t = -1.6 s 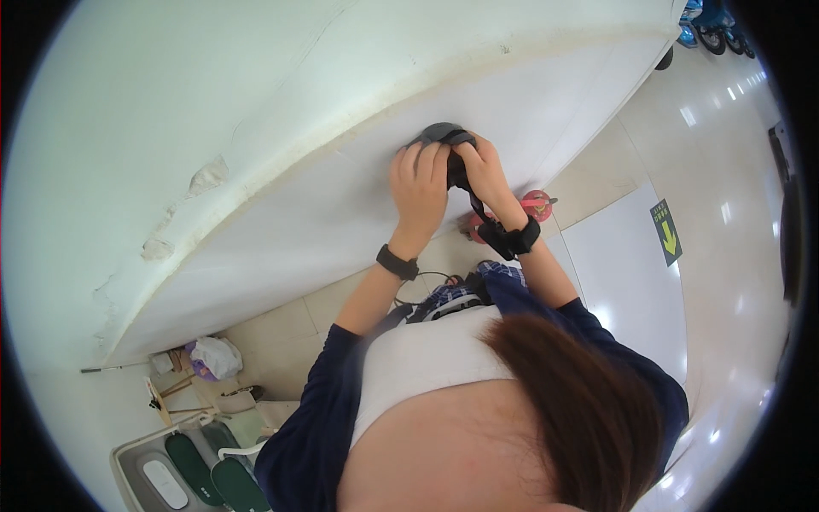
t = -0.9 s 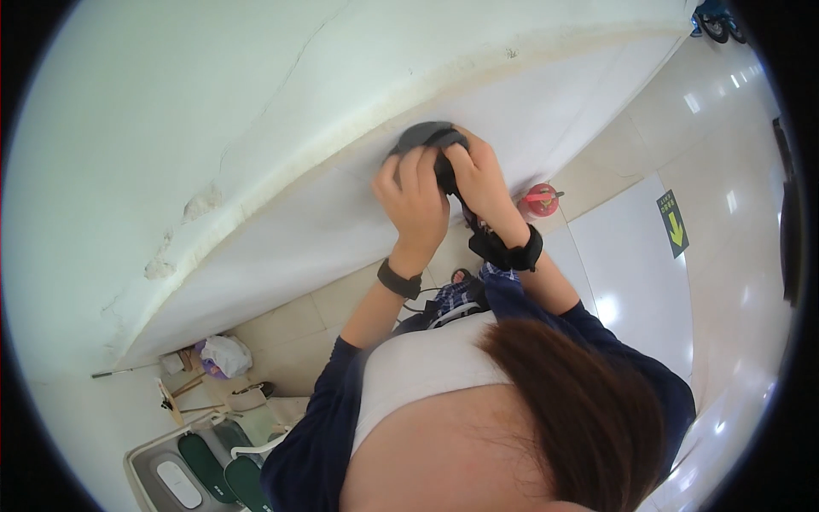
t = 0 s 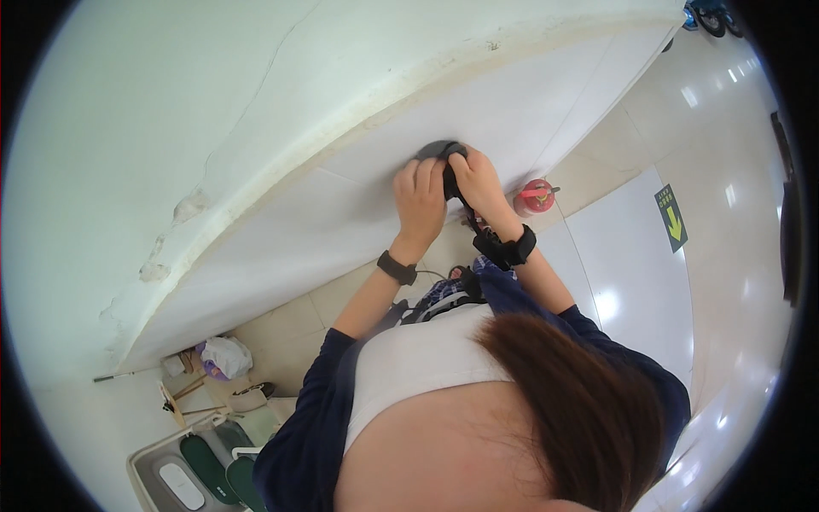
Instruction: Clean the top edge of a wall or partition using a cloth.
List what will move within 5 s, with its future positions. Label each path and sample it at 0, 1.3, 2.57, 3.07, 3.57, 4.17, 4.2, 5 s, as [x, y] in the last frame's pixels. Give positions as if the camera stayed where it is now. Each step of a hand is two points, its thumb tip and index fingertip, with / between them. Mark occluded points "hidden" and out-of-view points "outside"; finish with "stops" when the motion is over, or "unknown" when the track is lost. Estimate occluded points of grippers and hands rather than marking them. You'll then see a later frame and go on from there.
dark gray cloth: [444, 157] [432, 131] [380, 162] [416, 173] [504, 134] [556, 97] [555, 107] [556, 131]
left hand: [438, 185]/[441, 164] [432, 169]/[433, 144] [389, 183]/[375, 170] [411, 189]/[406, 177] [494, 146]/[497, 135] [546, 115]/[550, 100] [544, 124]/[548, 109] [554, 154]/[554, 142]
right hand: [456, 157]/[452, 158] [449, 140]/[450, 134] [381, 175]/[391, 161] [416, 184]/[425, 173] [510, 138]/[515, 127] [564, 98]/[565, 98] [562, 109]/[562, 109] [561, 136]/[565, 131]

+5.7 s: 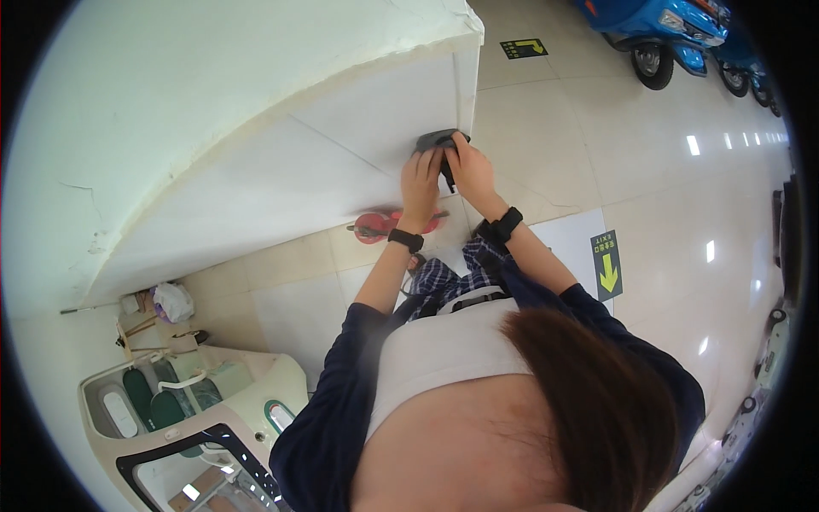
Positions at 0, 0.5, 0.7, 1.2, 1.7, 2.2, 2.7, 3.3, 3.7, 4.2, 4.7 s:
dark gray cloth: [442, 143] [441, 146] [437, 129] [432, 106] [353, 109] [392, 98] [347, 116] [423, 173] [361, 129] [425, 179] [411, 157]
left hand: [434, 173]/[438, 152] [436, 169]/[443, 146] [433, 162]/[437, 135] [418, 136]/[422, 106] [365, 135]/[348, 111] [384, 128]/[386, 101] [346, 145]/[340, 118] [413, 195]/[422, 174] [372, 147]/[358, 129] [417, 203]/[429, 183] [402, 178]/[409, 162]
right hand: [449, 154]/[454, 151] [454, 144]/[456, 139] [447, 132]/[451, 130] [434, 110]/[444, 103] [363, 113]/[378, 111] [401, 101]/[414, 101] [349, 122]/[363, 119] [433, 173]/[439, 169] [378, 141]/[379, 127] [441, 179]/[442, 171] [432, 165]/[432, 157]

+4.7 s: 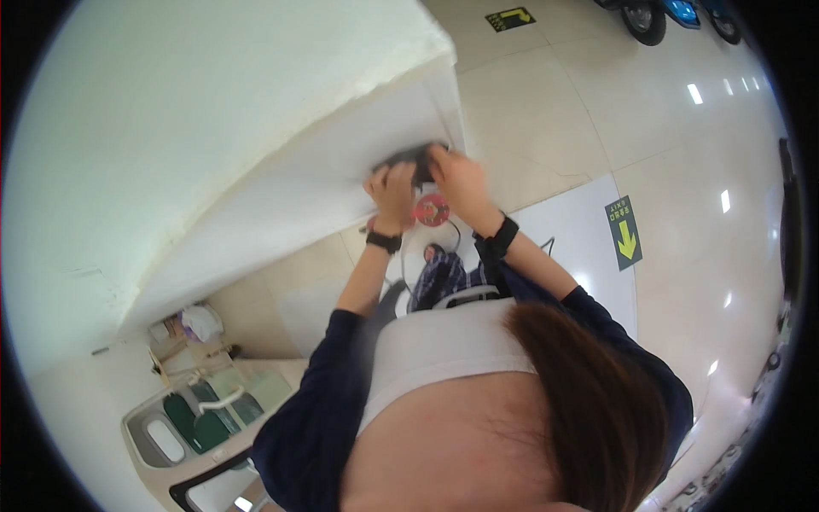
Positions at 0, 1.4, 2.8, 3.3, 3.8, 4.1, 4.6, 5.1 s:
dark gray cloth: [412, 161] [524, 171] [614, 42] outside outside outside outside outside
left hand: [407, 183]/[411, 167] [501, 165]/[505, 156] unknown
right hand: [434, 166]/[433, 158] [533, 160]/[544, 160] [614, 49]/[621, 56] outside outside outside outside outside

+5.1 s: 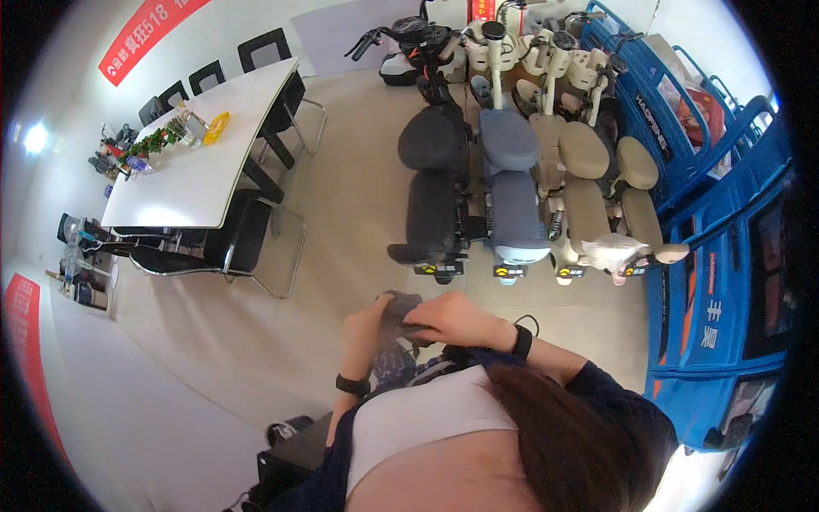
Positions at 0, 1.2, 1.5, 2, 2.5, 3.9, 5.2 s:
dark gray cloth: [401, 317] [320, 166] [348, 119] [375, 78] [389, 82] [457, 71] [522, 169]
left hand: [385, 322]/[392, 299] [289, 168]/[297, 153] [324, 116]/[331, 103] [379, 84]/[367, 70] [392, 94]/[383, 79] [450, 86]/[452, 69] [493, 183]/[518, 178]
right hand: [420, 339]/[415, 324] [356, 182]/[357, 167] [367, 146]/[373, 128] [389, 89]/[386, 78] [394, 91]/[391, 83] [460, 94]/[459, 73] [510, 196]/[523, 174]

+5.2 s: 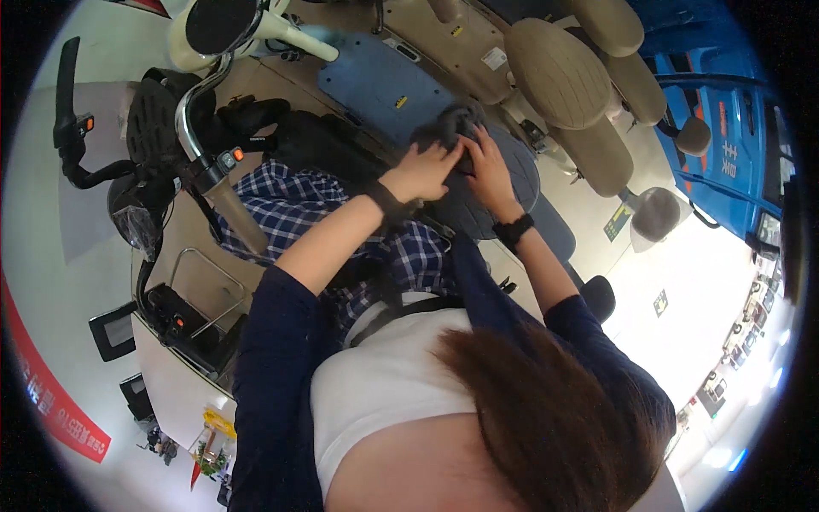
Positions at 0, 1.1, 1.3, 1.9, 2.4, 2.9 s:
dark gray cloth: [452, 132] [511, 176] [457, 134] [495, 179] [408, 194] [468, 186]
left hand: [445, 195]/[460, 150] [484, 212]/[499, 188] [448, 178]/[448, 143] [476, 215]/[487, 180] [417, 191]/[405, 190] [456, 210]/[454, 173]
right hand: [472, 181]/[465, 145] [505, 220]/[517, 186] [452, 174]/[460, 135] [505, 207]/[501, 180] [413, 200]/[404, 188] [485, 212]/[477, 200]

